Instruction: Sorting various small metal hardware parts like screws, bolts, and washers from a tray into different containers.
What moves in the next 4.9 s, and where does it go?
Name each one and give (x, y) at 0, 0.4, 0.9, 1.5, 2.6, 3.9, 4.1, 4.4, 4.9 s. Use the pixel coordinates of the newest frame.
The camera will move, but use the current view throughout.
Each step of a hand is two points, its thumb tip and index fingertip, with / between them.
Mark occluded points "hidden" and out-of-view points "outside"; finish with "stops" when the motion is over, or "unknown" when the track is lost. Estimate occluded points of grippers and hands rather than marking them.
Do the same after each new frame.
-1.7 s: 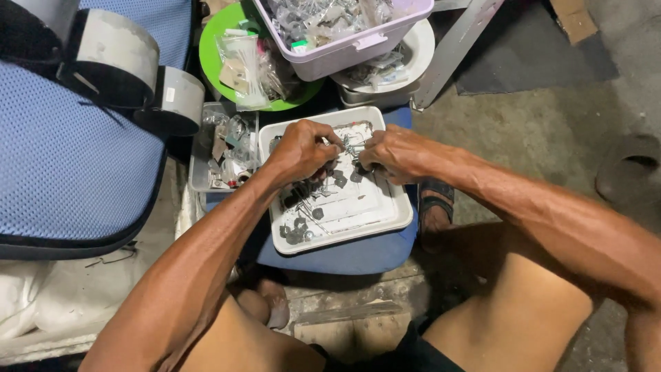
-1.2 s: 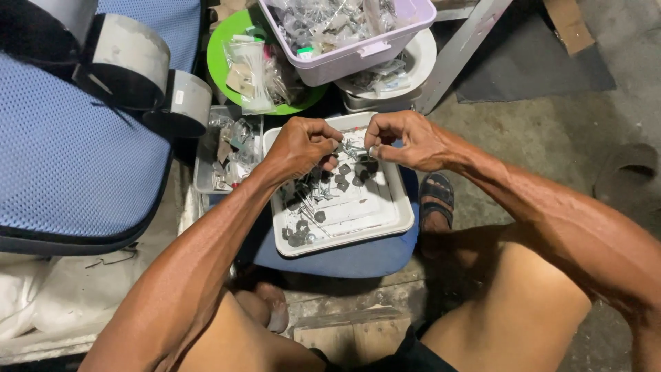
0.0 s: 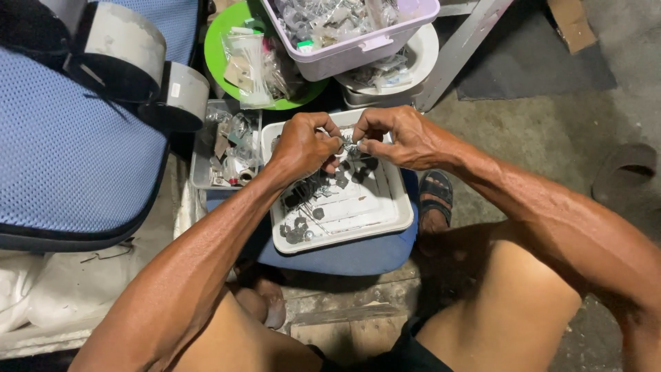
left hand: (336, 144)/(342, 141) (339, 147)/(349, 143) (333, 181)/(335, 176) (337, 149)/(340, 146) (339, 131)/(347, 127) (337, 168)/(342, 165) (343, 170)/(343, 166) (354, 159)/(353, 157) (346, 155)/(345, 148)
right hand: (364, 144)/(357, 140) (357, 145)/(358, 141) (373, 157)/(373, 156) (362, 150)/(367, 148) (354, 137)/(348, 113) (381, 153)/(383, 148) (381, 157)/(382, 152) (378, 167)/(381, 163) (373, 157)/(383, 155)

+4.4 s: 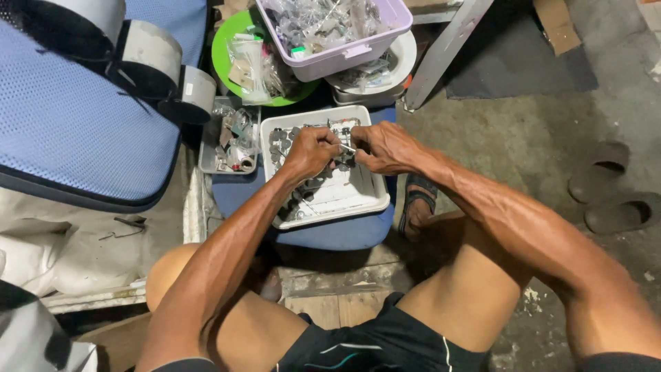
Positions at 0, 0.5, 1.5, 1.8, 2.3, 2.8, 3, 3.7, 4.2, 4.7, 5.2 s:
silver roofing nail: (349, 149) (346, 144) (330, 140) hidden hidden hidden hidden hidden hidden hidden hidden
silver roofing nail: hidden hidden hidden hidden (347, 140) (346, 152) (344, 153) (340, 154) hidden hidden hidden
left hand: (340, 150)/(340, 148) (332, 145)/(332, 140) (326, 144)/(331, 141) (337, 171)/(341, 165) (340, 168)/(342, 169) (329, 152)/(336, 150) (326, 151)/(331, 149) (333, 156)/(338, 153) (329, 166)/(332, 166) (350, 163)/(351, 164) (327, 150)/(333, 144)
right hand: (359, 156)/(362, 153) (356, 148)/(364, 146) (333, 138)/(335, 136) (346, 151)/(345, 143) (353, 141)/(351, 138) (356, 151)/(347, 147) (355, 152)/(345, 148) (345, 156)/(342, 150) (363, 127)/(356, 123) (359, 151)/(356, 140) (357, 147)/(349, 142)

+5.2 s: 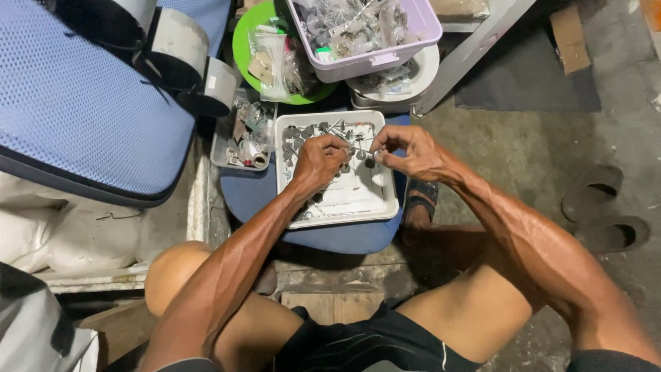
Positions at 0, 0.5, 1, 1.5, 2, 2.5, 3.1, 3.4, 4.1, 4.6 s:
silver roofing nail: (368, 153) (358, 161) (354, 155) (348, 138) hidden hidden hidden hidden hidden hidden
silver roofing nail: hidden hidden hidden hidden hidden hidden hidden (367, 133) (358, 148) (360, 141)
dark rubber washer: hidden hidden hidden hidden (353, 164) (353, 164) (360, 164) (357, 158) (350, 141) (362, 140)
left hand: (343, 154)/(349, 148) (344, 158)/(347, 154) (344, 152)/(347, 150) (342, 147)/(350, 142) (333, 164)/(339, 162) (338, 167)/(339, 168) (354, 171)/(358, 162) (356, 162)/(357, 164) (345, 144)/(349, 143) (358, 148)/(362, 148)
right hand: (376, 156)/(368, 150) (367, 164)/(360, 158) (364, 161)/(359, 155) (357, 147)/(356, 139) (370, 139)/(367, 143) (358, 126)/(353, 121) (377, 145)/(375, 136) (375, 141)/(379, 136) (365, 151)/(370, 153) (362, 146)/(358, 144)

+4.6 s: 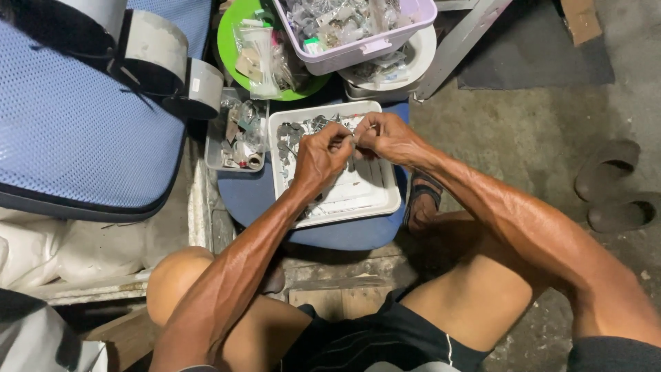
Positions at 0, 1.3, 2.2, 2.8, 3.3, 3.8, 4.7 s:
silver roofing nail: hidden hidden (347, 136) (344, 143) (328, 140) (330, 129) hidden
left hand: (352, 143)/(356, 142) (294, 162)/(304, 163) (308, 152)/(313, 154) (318, 138)/(320, 139) (317, 142)/(320, 138) (322, 133)/(327, 128) (310, 160)/(309, 157)
right hand: (356, 141)/(352, 139) (353, 143)/(347, 135) (349, 134)/(354, 129) (353, 141)/(351, 143) (335, 150)/(338, 155) (335, 132)/(333, 119) (337, 175)/(330, 169)

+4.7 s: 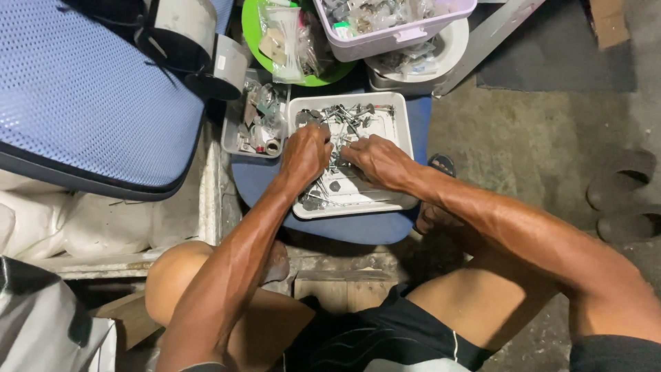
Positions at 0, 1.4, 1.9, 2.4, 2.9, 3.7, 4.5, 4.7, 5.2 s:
left hand: (327, 152)/(326, 149) (346, 134)/(349, 131) (353, 148)/(359, 144) (357, 165)/(353, 164) (352, 171)/(352, 174) (344, 141)/(348, 144) (343, 125)/(347, 124) (328, 137)/(332, 137) (312, 156)/(317, 152)
right hand: (355, 170)/(348, 163) (372, 137)/(364, 138) (375, 119)/(374, 104) (358, 137)/(356, 131) (352, 137)/(354, 130) (365, 133)/(366, 130) (357, 130)/(353, 118) (377, 118)/(375, 104) (337, 171)/(333, 167)

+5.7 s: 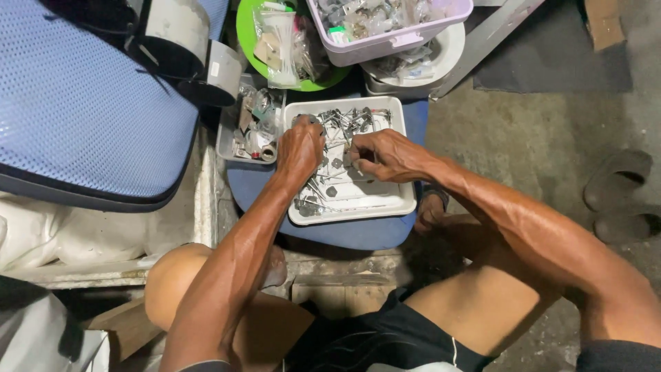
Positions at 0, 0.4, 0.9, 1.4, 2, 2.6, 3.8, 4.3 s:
silver roofing nail: (350, 153) (363, 148) (358, 149) (354, 150) (354, 151) (356, 152) hidden hidden
dark rubber washer: hidden hidden hidden (332, 151) (344, 145) (352, 151) hidden hidden
left hand: (322, 140)/(321, 140) (322, 140)/(320, 139) (323, 148)/(323, 147) (341, 155)/(340, 154) (341, 146)/(343, 145) (348, 152)/(352, 147) (321, 167)/(316, 166) (336, 158)/(334, 161)
right hand: (359, 162)/(363, 166) (368, 156)/(370, 155) (365, 158)/(366, 158) (366, 159)/(363, 156) (365, 160)/(362, 160) (367, 151)/(363, 148) (338, 160)/(339, 154) (376, 139)/(366, 137)

